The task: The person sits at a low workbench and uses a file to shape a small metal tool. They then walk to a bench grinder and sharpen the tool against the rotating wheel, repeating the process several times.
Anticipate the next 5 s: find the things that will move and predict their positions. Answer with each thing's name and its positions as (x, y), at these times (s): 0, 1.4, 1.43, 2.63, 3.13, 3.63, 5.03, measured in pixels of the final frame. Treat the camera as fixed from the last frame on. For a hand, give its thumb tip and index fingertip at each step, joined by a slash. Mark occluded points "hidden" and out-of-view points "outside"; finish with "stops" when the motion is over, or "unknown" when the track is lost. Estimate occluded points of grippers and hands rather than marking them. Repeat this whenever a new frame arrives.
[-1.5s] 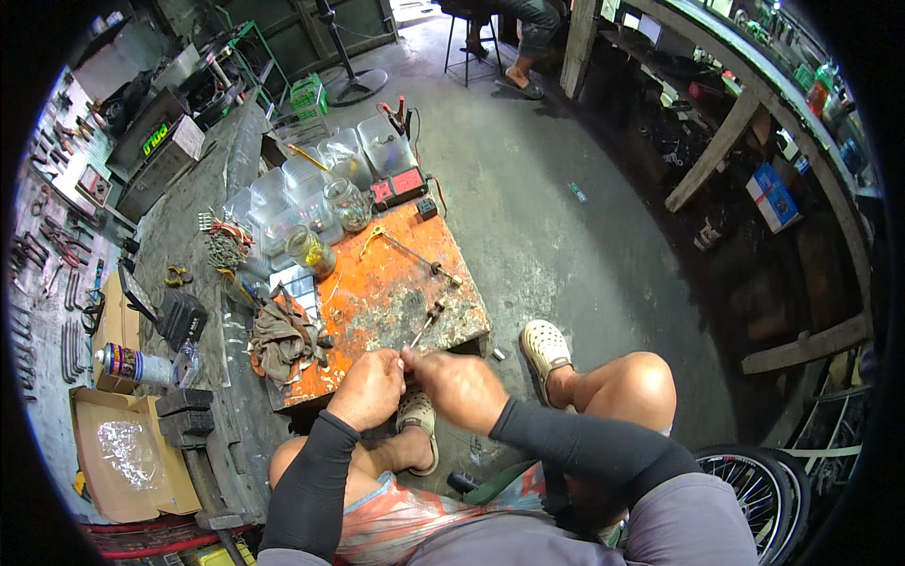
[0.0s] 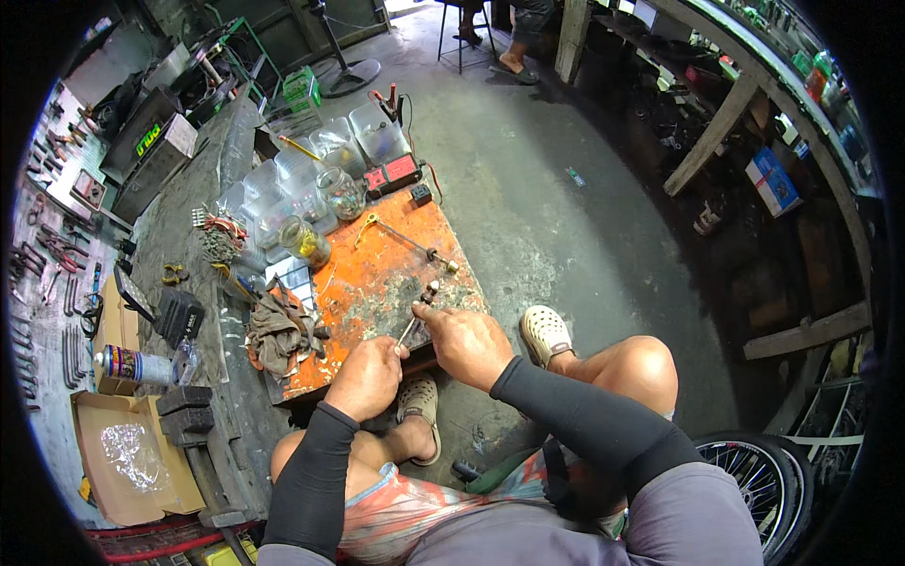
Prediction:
thin metal rod tool with knob end: (414, 321) (409, 325) (407, 322) (350, 296) (366, 275) (368, 361) (326, 322)
small dark abrasive file strip: (420, 317) (395, 352) (396, 350) (407, 296) stops
dirty gray-brown rag: (283, 331) (283, 331) (283, 331) (283, 331) (277, 316) (328, 345) (247, 332)
left hand: (395, 348)/(398, 361) (395, 363)/(401, 376) (395, 363)/(401, 375) (366, 311)/(360, 293) (253, 328)/(250, 319) (316, 344)/(315, 322) (257, 343)/(222, 326)
right hand: (431, 347)/(417, 316) (418, 364)/(407, 332) (414, 375)/(401, 344) (394, 325)/(380, 323) (404, 313)/(389, 303) (374, 382)/(377, 377) (404, 362)/(378, 359)

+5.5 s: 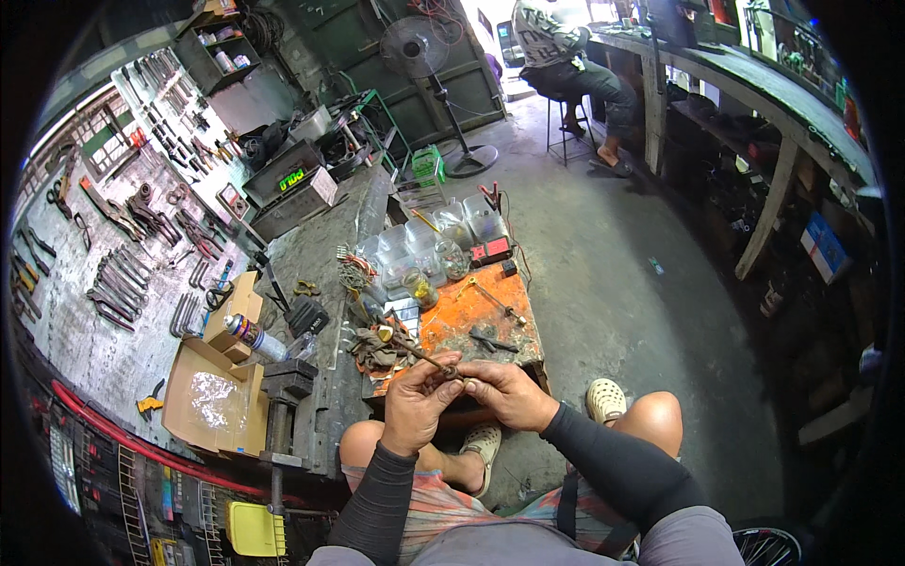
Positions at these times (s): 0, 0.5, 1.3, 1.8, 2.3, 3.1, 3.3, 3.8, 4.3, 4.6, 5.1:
thin metal rod tool with knob end: (426, 358) (437, 373) hidden hidden hidden hidden hidden hidden (499, 91) (487, 88) (494, 80)
left hand: (459, 386)/(454, 356) (424, 365)/(429, 344) (493, 305)/(495, 307) (394, 376)/(382, 388) (514, 271)/(510, 293) (460, 188)/(451, 209) (445, 161)/(437, 179) (439, 133)/(436, 144) (495, 90)/(490, 96) (485, 88)/(480, 92) (484, 92)/(480, 97)
right hand: (462, 387)/(450, 370) (455, 401)/(447, 383) (467, 461)/(469, 473) (718, 410)/(711, 429) (787, 346)/(783, 358) (669, 164)/(682, 178) (640, 146)/(653, 156) (572, 119)/(578, 130) (557, 96)/(563, 101) (556, 12)/(561, 9) outside

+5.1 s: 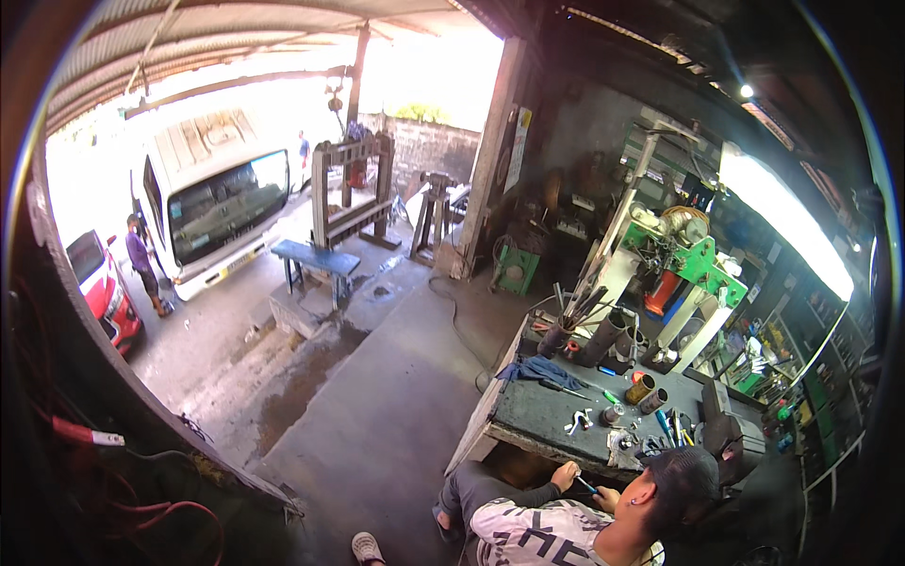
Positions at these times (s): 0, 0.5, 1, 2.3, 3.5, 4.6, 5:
thin metal rod tool with knob end: (325, 546) (300, 501) hidden hidden hidden (406, 200) (418, 197)
left hand: outside (304, 509)/(298, 512) (272, 442)/(268, 447) (340, 297)/(334, 303) (360, 258)/(357, 261) (407, 199)/(405, 202) (415, 195)/(415, 198)
right hand: (664, 469)/(682, 461) (587, 461)/(603, 457) (429, 492)/(437, 497) (467, 336)/(472, 342) (437, 246)/(440, 249) (437, 208)/(434, 209) (431, 201)/(430, 204)

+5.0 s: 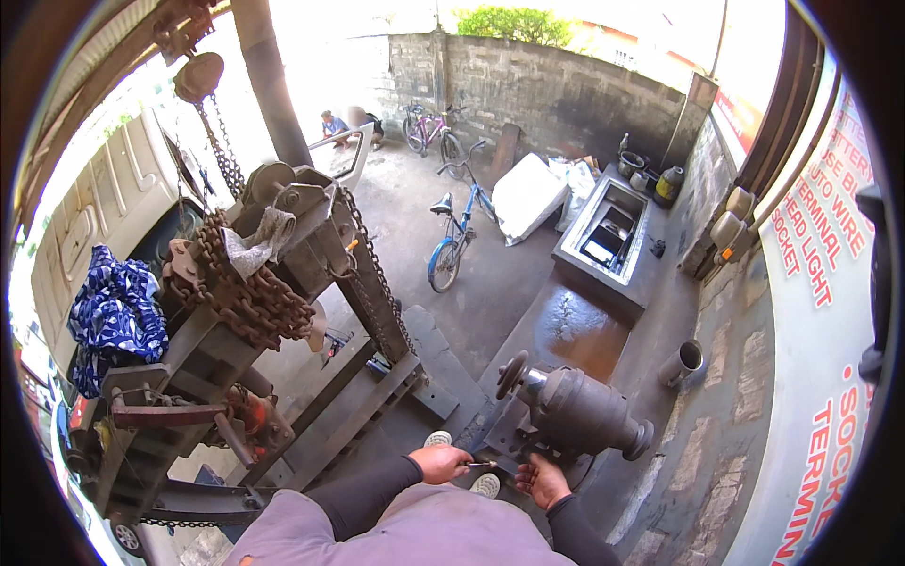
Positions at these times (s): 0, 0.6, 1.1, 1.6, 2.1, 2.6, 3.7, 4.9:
thin metal rod tool with knob end: (481, 464) (485, 435) (487, 417) (493, 414) (495, 412) stops
left hand: (470, 470)/(471, 461) (482, 437)/(478, 429) (485, 420)/(477, 411) (490, 415)/(482, 408) (492, 411)/(483, 404) stops
right hand: (533, 455)/(528, 453) (498, 443)/(496, 444) (495, 421)/(495, 424) (500, 416)/(503, 422) (501, 415)/(505, 421) stops

